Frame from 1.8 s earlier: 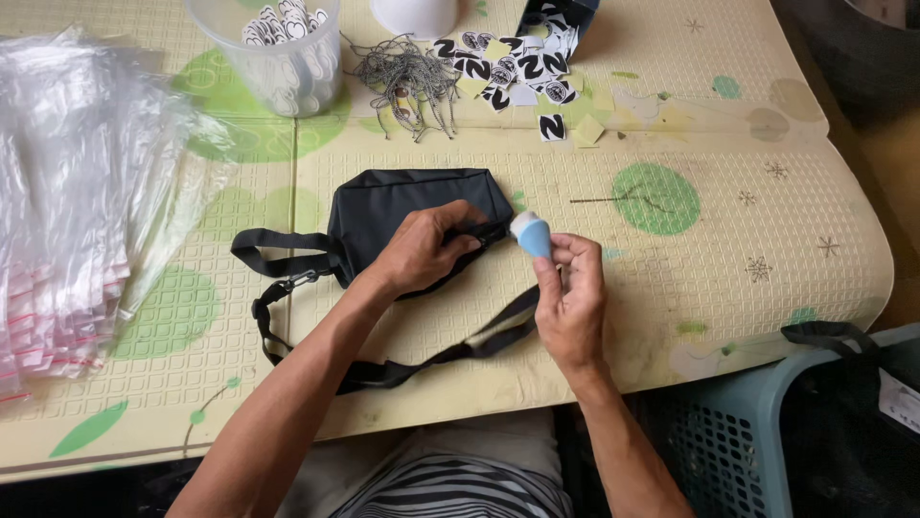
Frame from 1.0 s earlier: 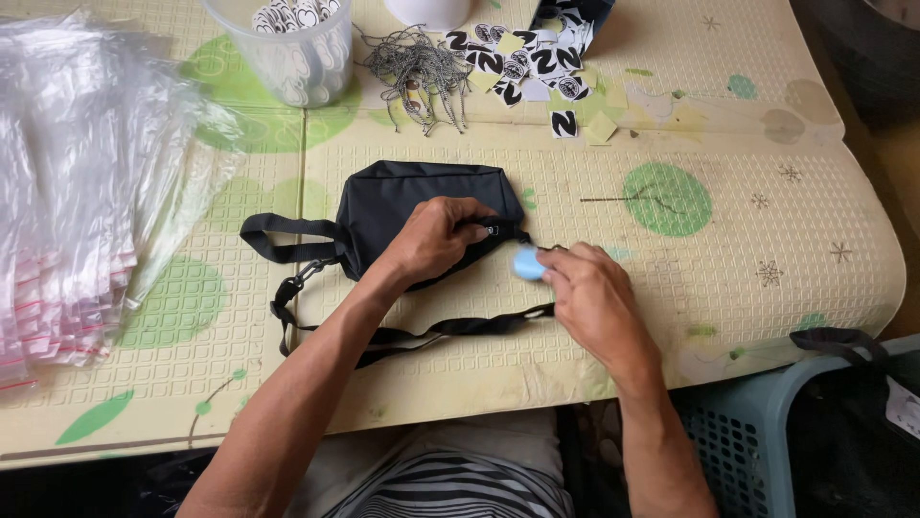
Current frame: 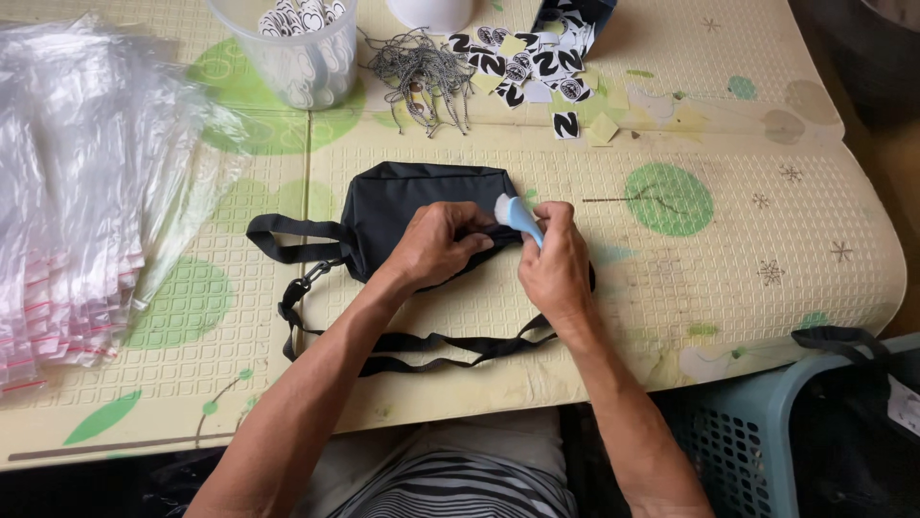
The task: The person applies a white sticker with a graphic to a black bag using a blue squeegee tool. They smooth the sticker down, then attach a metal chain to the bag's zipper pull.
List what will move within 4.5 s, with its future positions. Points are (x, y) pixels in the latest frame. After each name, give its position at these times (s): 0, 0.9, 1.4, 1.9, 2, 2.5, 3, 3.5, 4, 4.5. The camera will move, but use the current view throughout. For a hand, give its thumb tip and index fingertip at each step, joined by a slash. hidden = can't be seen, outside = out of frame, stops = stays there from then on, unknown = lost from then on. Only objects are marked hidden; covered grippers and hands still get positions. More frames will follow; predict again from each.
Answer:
light blue brush with white bristles: (522, 219) (524, 242) (602, 228) (557, 299) (550, 322) (550, 244) (559, 233) (534, 233) (516, 220) (516, 221)
left hand: (486, 242)/(490, 233) (485, 238)/(490, 232) (485, 238)/(488, 232) (491, 242)/(497, 232) (493, 244)/(507, 224) (509, 255)/(512, 258) (495, 243)/(489, 232) (490, 243)/(489, 232) (492, 243)/(486, 228) (530, 240)/(528, 230)
right hand: (532, 235)/(541, 210) (534, 255)/(525, 246) (610, 243)/(605, 223) (562, 316)/(547, 296) (539, 337)/(525, 319) (533, 252)/(538, 242) (537, 237)/(549, 222) (549, 245)/(536, 226) (526, 229)/(514, 207) (548, 241)/(542, 239)

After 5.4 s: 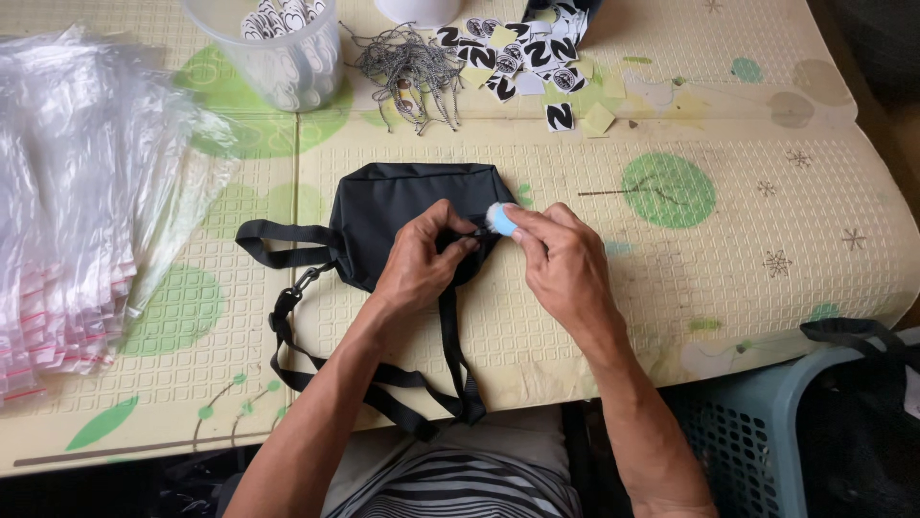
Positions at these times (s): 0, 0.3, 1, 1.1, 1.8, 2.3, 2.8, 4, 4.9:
light blue brush with white bristles: (505, 222) (500, 248) (500, 221) (505, 220) (485, 239) (478, 233) (484, 233) (491, 239) (521, 220)
left hand: (468, 240)/(469, 229) (470, 245)/(471, 232) (468, 244)/(470, 233) (469, 245)/(471, 234) (465, 245)/(467, 228) (461, 235)/(463, 210) (462, 237)/(460, 219) (474, 251)/(450, 213) (481, 266)/(462, 233)
right hand: (520, 231)/(501, 208) (519, 249)/(493, 231) (516, 229)/(501, 205) (522, 229)/(507, 205) (496, 251)/(479, 228) (489, 246)/(477, 223) (491, 247)/(481, 222) (498, 250)/(483, 232) (539, 234)/(522, 217)

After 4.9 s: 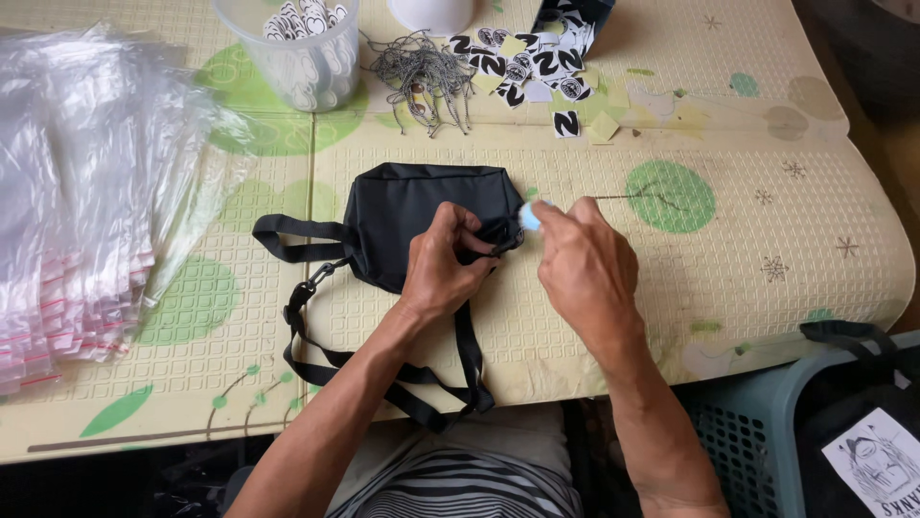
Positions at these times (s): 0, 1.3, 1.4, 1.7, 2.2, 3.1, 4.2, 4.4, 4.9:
black bag with straps: (431, 226) (430, 224) (430, 223) (429, 227) (431, 228) (434, 229) (449, 221) stops
light blue brush with white bristles: (532, 217) (489, 231) (496, 235) (530, 216) (490, 247) (403, 274) (388, 261) (384, 261) (368, 251)
left hand: (492, 262)/(475, 229) (474, 246)/(468, 211) (474, 248)/(467, 210) (497, 259)/(493, 228) (396, 273)/(386, 256) (339, 282)/(357, 260) (359, 250)/(376, 253) (355, 249)/(372, 253) (346, 256)/(367, 262)
right hand: (549, 231)/(533, 215) (496, 245)/(486, 223) (503, 249)/(493, 230) (540, 228)/(533, 196) (491, 257)/(487, 225) (409, 285)/(399, 255) (394, 276)/(385, 243) (390, 276)/(380, 246) (374, 265)/(366, 238)

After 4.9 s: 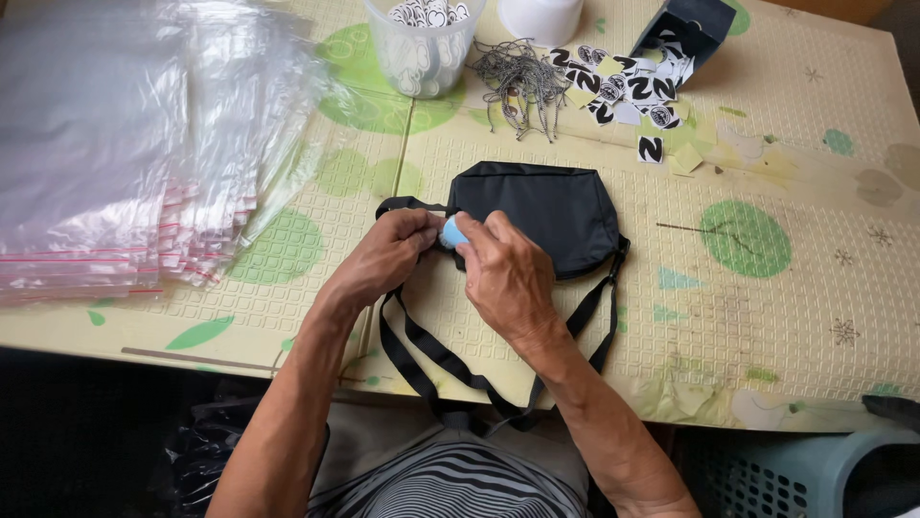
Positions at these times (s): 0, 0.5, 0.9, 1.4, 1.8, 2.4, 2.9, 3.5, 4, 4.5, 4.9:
light blue brush with white bristles: (456, 233) (459, 249) (468, 253) (486, 246) (440, 269) (435, 272) (445, 271) (464, 279) (437, 293) (444, 300) (449, 280)
left hand: (433, 234)/(449, 244) (435, 233)/(452, 235) (441, 257)/(439, 234) (433, 272)/(416, 240) (434, 278)/(413, 252) (429, 282)/(412, 264) (438, 308)/(445, 304) (442, 313)/(440, 311) stops
right hand: (459, 247)/(456, 221) (457, 259)/(453, 236) (458, 260)/(460, 237) (488, 248)/(482, 226) (447, 280)/(440, 256) (438, 280)/(434, 254) (449, 280)/(445, 255) (472, 289)/(465, 269) (445, 302)/(435, 280) (459, 303)/(446, 302) (459, 285)/(452, 268)

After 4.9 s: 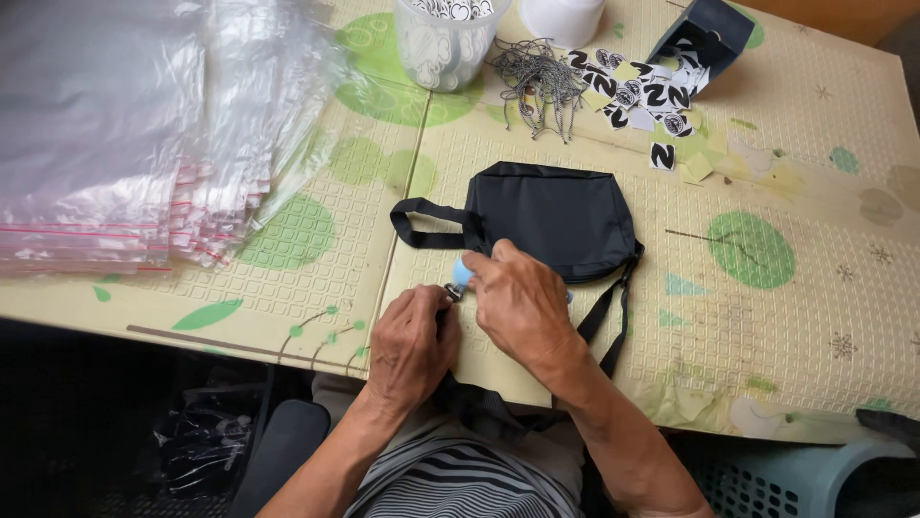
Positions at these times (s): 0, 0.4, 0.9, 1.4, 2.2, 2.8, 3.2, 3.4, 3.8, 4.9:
light blue brush with white bristles: (464, 273) (476, 252) (545, 248) (476, 248) (452, 263) (436, 351) (664, 281) (687, 285) (698, 302) (698, 302)
left hand: (450, 305)/(447, 305) (449, 307)/(453, 291) (441, 253)/(445, 246) (439, 251)/(447, 270) (431, 242)/(447, 250) (437, 242)/(455, 239) (476, 273)/(480, 249) (506, 274)/(508, 266) (525, 233)/(520, 232) (529, 179)/(508, 223)
right hand: (471, 279)/(465, 262) (484, 263)/(476, 247) (541, 252)/(543, 222) (480, 263)/(476, 238) (450, 274)/(446, 247) (434, 356)/(423, 332) (667, 295)/(680, 263) (686, 298)/(698, 280) (636, 273)/(645, 259) (472, 238)/(479, 233)

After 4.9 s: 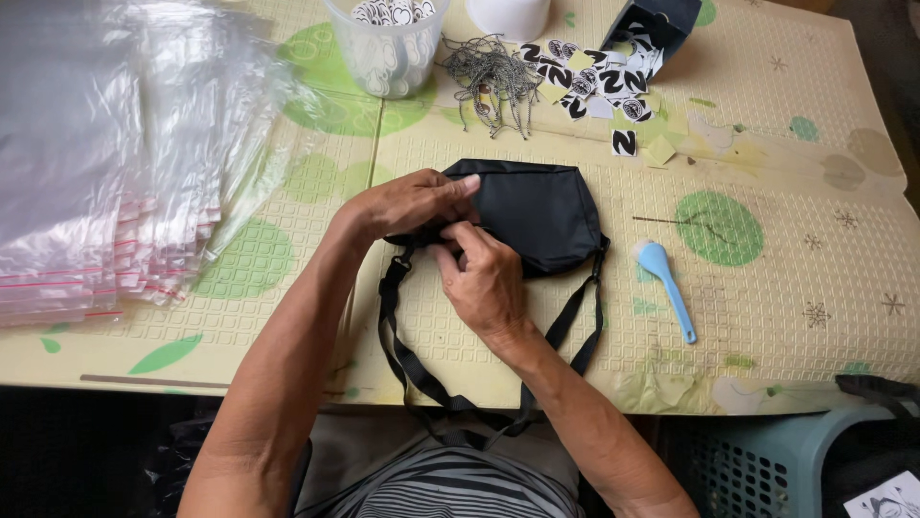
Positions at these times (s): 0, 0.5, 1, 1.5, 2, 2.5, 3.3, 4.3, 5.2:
black bag with straps: (515, 216) (516, 217) (514, 218) (502, 224) (666, 163) (543, 238) (501, 251) stops
light blue brush with white bristles: (666, 283) (666, 283) (660, 269) (678, 271) (680, 290) (670, 270) (598, 264) (495, 187) (441, 184)
left hand: (482, 182)/(468, 227) (470, 162)/(481, 223) (496, 279)/(473, 258) (604, 258)/(595, 242) (607, 168)/(590, 158) (439, 224)/(433, 219) (424, 253)/(411, 233) (425, 268)/(418, 250) (435, 267)/(445, 222)
right hand: (434, 247)/(440, 241) (445, 245)/(445, 239) (644, 280)/(670, 260) (676, 284)/(684, 278) (685, 287)/(676, 292) (669, 276)/(666, 246) (594, 279)/(599, 249) (508, 197)/(500, 169) (462, 179)/(441, 174)

